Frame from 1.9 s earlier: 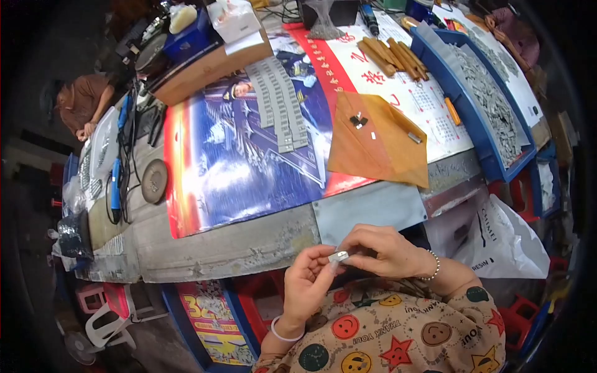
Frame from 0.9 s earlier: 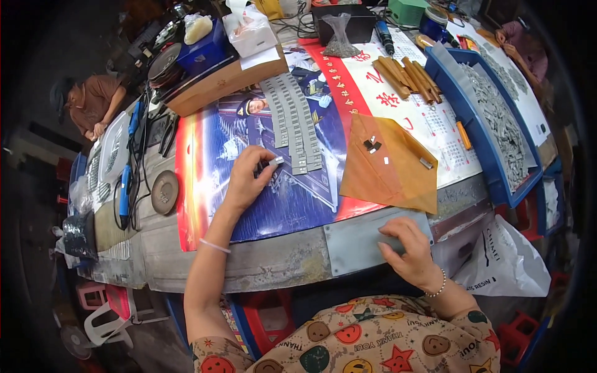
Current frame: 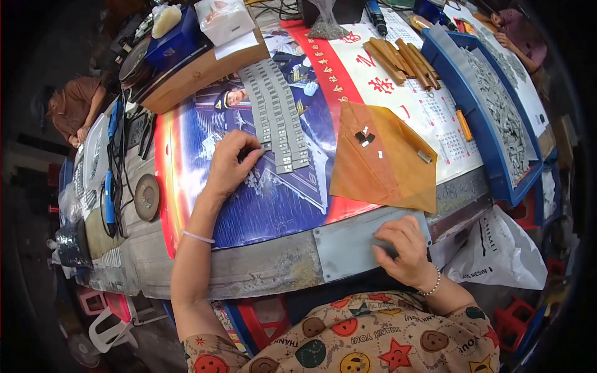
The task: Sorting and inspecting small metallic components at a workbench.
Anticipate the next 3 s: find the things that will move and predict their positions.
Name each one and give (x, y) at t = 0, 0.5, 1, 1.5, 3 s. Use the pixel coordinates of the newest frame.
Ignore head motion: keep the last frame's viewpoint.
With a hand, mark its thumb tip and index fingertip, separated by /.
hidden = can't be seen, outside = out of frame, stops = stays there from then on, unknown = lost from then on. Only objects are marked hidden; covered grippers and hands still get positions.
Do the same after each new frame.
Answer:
left hand: (259, 153)/(255, 148) (259, 151)/(256, 148) (310, 283)/(314, 279) (371, 317)/(374, 319) (376, 298)/(382, 297)
right hand: (379, 247)/(381, 237) (378, 245)/(380, 235) (376, 251)/(380, 244) (343, 292)/(332, 290) (355, 286)/(342, 289)

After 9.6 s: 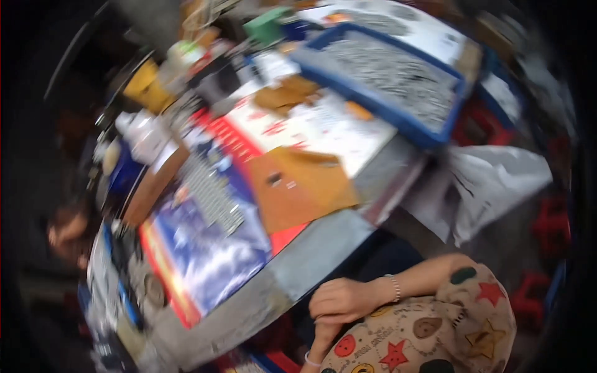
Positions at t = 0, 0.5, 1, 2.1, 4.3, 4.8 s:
left hand: (366, 308)/(367, 298) (361, 303)/(360, 295) (365, 289)/(363, 279) (313, 322)/(318, 313) unknown
right hand: (324, 320)/(321, 314) (329, 316)/(327, 309) (337, 304)/(330, 305) (322, 268)/(315, 269) (335, 249)/(331, 246) (304, 186)/(292, 177)

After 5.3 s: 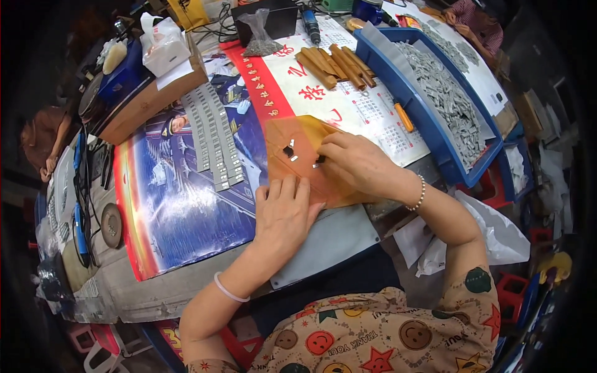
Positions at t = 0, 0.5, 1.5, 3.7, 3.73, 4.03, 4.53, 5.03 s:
cluster of tiny shiny metal plates: (290, 150) (290, 150) (290, 150) hidden hidden (296, 151) (303, 147) (308, 148)
right hand: (333, 165)/(327, 156) (324, 156)/(329, 149) (311, 151)/(314, 146) (288, 153)/(289, 146) (289, 152)/(289, 146) (297, 138)/(296, 133) (318, 143)/(316, 136) (332, 156)/(333, 150)

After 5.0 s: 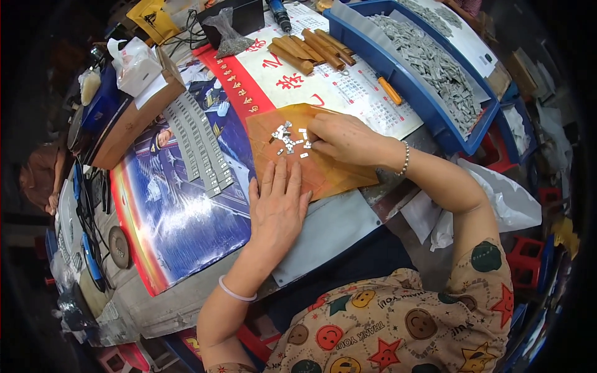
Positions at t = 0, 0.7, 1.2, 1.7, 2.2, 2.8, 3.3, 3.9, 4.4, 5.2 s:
left hand: (306, 194)/(295, 163) (305, 194)/(294, 163) (302, 194)/(291, 164) (304, 195)/(291, 165) (323, 283)/(323, 262) (347, 298)/(355, 281) (357, 292)/(364, 281) (363, 289)/(367, 278) stops
right hand: (318, 143)/(319, 136) (312, 128)/(314, 128) (314, 154)/(313, 149) (351, 170)/(348, 163) (475, 104)/(473, 98) (463, 104)/(462, 98) (454, 133)/(448, 103) (438, 118)/(433, 96) (430, 121)/(428, 100) (448, 89)/(444, 79)

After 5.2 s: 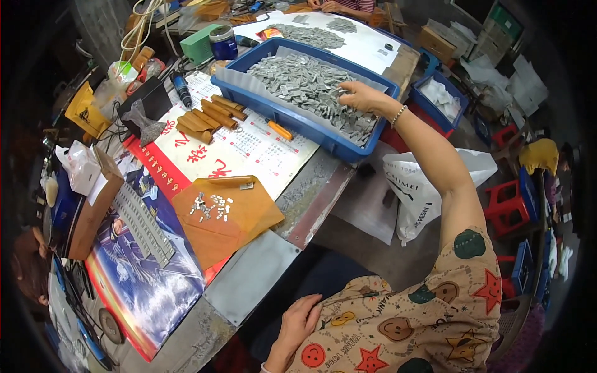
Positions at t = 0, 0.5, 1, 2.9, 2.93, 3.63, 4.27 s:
handful of grey rectangular components: (343, 93) (342, 69) (166, 170) (142, 328) stops
left hand: (321, 307)/(319, 297) (320, 309)/(318, 298) (287, 332)/(281, 320) (160, 325)/(151, 317) (159, 325)/(151, 317) (253, 328)/(225, 313) (254, 325)/(231, 310)
right hand: (341, 101)/(337, 92) (339, 79)/(338, 76) (167, 190)/(162, 182) (270, 340)/(259, 336) (273, 342)/(261, 337) (251, 326)/(257, 321) (254, 309)/(258, 314)

